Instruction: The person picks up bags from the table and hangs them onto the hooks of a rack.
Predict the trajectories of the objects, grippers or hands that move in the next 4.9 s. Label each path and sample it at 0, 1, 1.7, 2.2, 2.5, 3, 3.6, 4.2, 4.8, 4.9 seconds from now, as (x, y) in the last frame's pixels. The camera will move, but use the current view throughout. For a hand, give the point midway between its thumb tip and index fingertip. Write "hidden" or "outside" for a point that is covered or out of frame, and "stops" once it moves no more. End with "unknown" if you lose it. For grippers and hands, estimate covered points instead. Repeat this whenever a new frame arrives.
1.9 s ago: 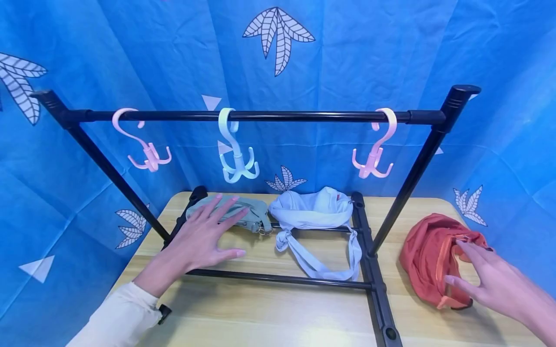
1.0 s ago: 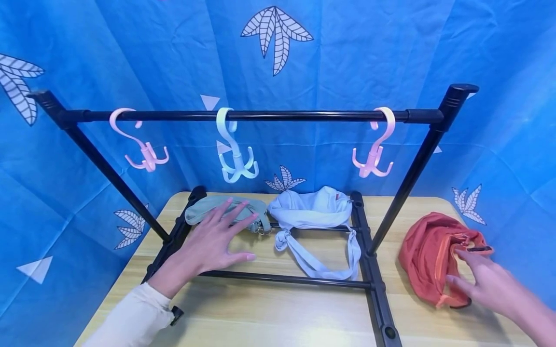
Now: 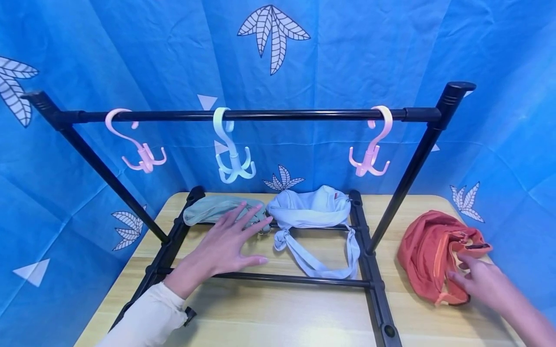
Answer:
red-orange waist bag: (434, 256) (433, 256) (434, 256) (433, 256) (433, 256) (431, 257) (428, 255) (425, 254) stops
right hand: (452, 264) (458, 264) (468, 264) (471, 264) (473, 264) (476, 263) (474, 261) (472, 261) (468, 263) (466, 262)

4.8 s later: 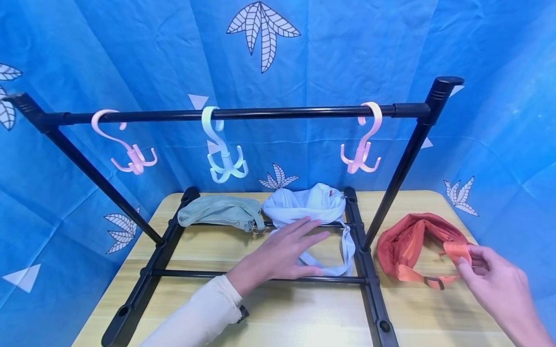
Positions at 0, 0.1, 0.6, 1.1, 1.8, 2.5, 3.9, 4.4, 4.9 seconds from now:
red-orange waist bag: (416, 248) (415, 248) (414, 249) (413, 250) (412, 250) (416, 252) (423, 248) (431, 261) (427, 275)
left hand: (323, 253) (326, 254) (337, 256) (343, 256) (360, 257) (390, 260) (446, 271) (445, 262) (439, 248)
right hand: (460, 257) (459, 257) (455, 260) (453, 263) (446, 263) (443, 270) (438, 282) (440, 283) (456, 274)

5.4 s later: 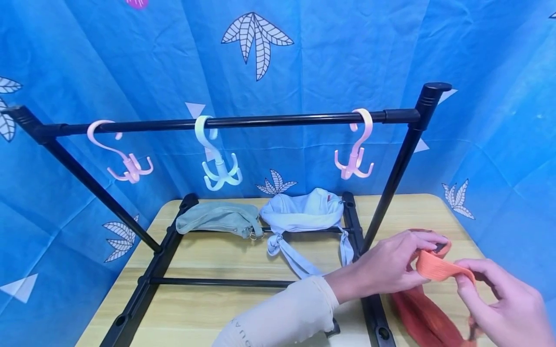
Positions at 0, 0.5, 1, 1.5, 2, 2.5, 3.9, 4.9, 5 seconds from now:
red-orange waist bag: (426, 304) (436, 309) (431, 308) (423, 304) (413, 301) (398, 299) (363, 269) (350, 246) (350, 243)
left hand: (435, 259) (432, 261) (424, 259) (412, 255) (399, 251) (398, 257) (354, 223) (343, 192) (342, 189)
right hand: (457, 269) (466, 255) (465, 254) (453, 252) (443, 246) (437, 237) (408, 222) (403, 188) (404, 184)

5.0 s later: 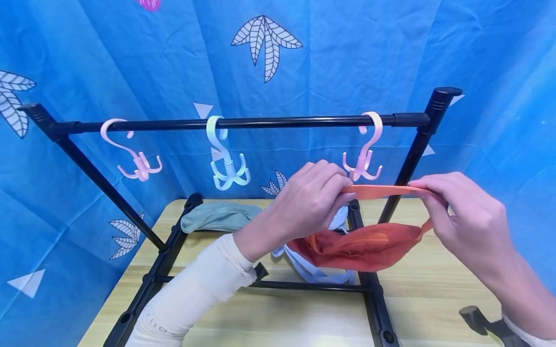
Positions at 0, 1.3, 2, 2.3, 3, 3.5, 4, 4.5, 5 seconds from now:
red-orange waist bag: (358, 245) (351, 223) (347, 224) (347, 226) (345, 234) (347, 245) (350, 249) (353, 251) (358, 257)
left hand: (351, 191) (348, 159) (343, 159) (342, 162) (339, 172) (340, 175) (342, 179) (345, 183) (341, 185)
right hand: (413, 187) (410, 155) (402, 156) (398, 160) (393, 172) (391, 175) (391, 178) (391, 181) (393, 189)

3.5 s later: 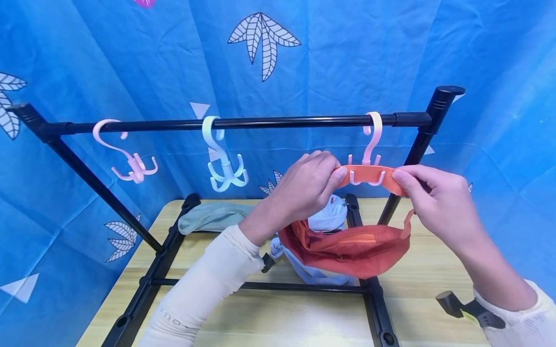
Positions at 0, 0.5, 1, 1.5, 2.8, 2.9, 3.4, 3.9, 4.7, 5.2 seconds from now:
red-orange waist bag: (347, 247) (350, 251) (353, 253) (358, 259) (368, 257) (368, 257) (370, 255) (371, 253) (374, 251) (367, 248)
pink plastic hook: (367, 157) (370, 157) (370, 157) (373, 157) (377, 157) (378, 157) (383, 156) stops
left hand: (339, 176) (342, 180) (344, 183) (341, 185) (333, 196) (334, 196) (336, 198) (332, 200) (318, 213) (310, 224)
right hand: (391, 176) (392, 178) (391, 181) (393, 190) (402, 205) (402, 205) (404, 206) (406, 206) (414, 211) (416, 218)

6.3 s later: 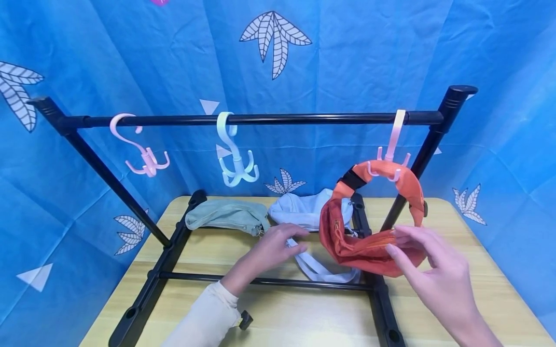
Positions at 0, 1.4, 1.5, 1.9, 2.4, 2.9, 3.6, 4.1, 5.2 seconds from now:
left hand: (306, 242) (303, 257) (302, 258) (302, 262) (302, 264) (305, 265) (308, 267) stops
right hand: (388, 241) (335, 278) (334, 278) (331, 279) (327, 280) (328, 277) (330, 281) (333, 282) (330, 276)

